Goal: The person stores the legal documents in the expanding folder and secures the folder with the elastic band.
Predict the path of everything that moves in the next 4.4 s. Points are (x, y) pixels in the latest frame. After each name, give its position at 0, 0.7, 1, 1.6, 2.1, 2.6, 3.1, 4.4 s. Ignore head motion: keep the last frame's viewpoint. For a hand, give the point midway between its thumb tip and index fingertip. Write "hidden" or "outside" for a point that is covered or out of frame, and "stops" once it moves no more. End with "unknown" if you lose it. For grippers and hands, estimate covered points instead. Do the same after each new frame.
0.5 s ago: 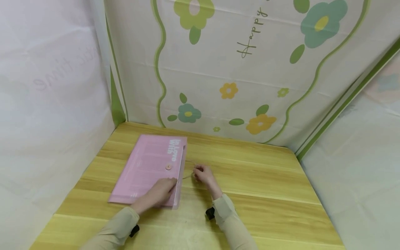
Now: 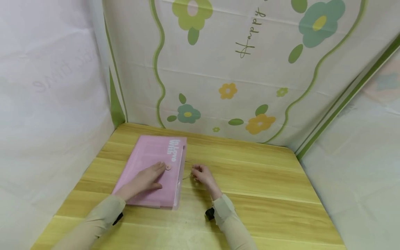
pink expanding folder: (154, 171) (162, 170) (167, 171) (173, 173) (172, 173) (172, 172) hidden (172, 172)
left hand: (162, 178) (167, 176) (171, 177) (178, 178) (173, 176) (170, 176) unknown
right hand: (192, 170) (191, 168) (191, 169) (191, 172) (192, 175) (186, 172) stops

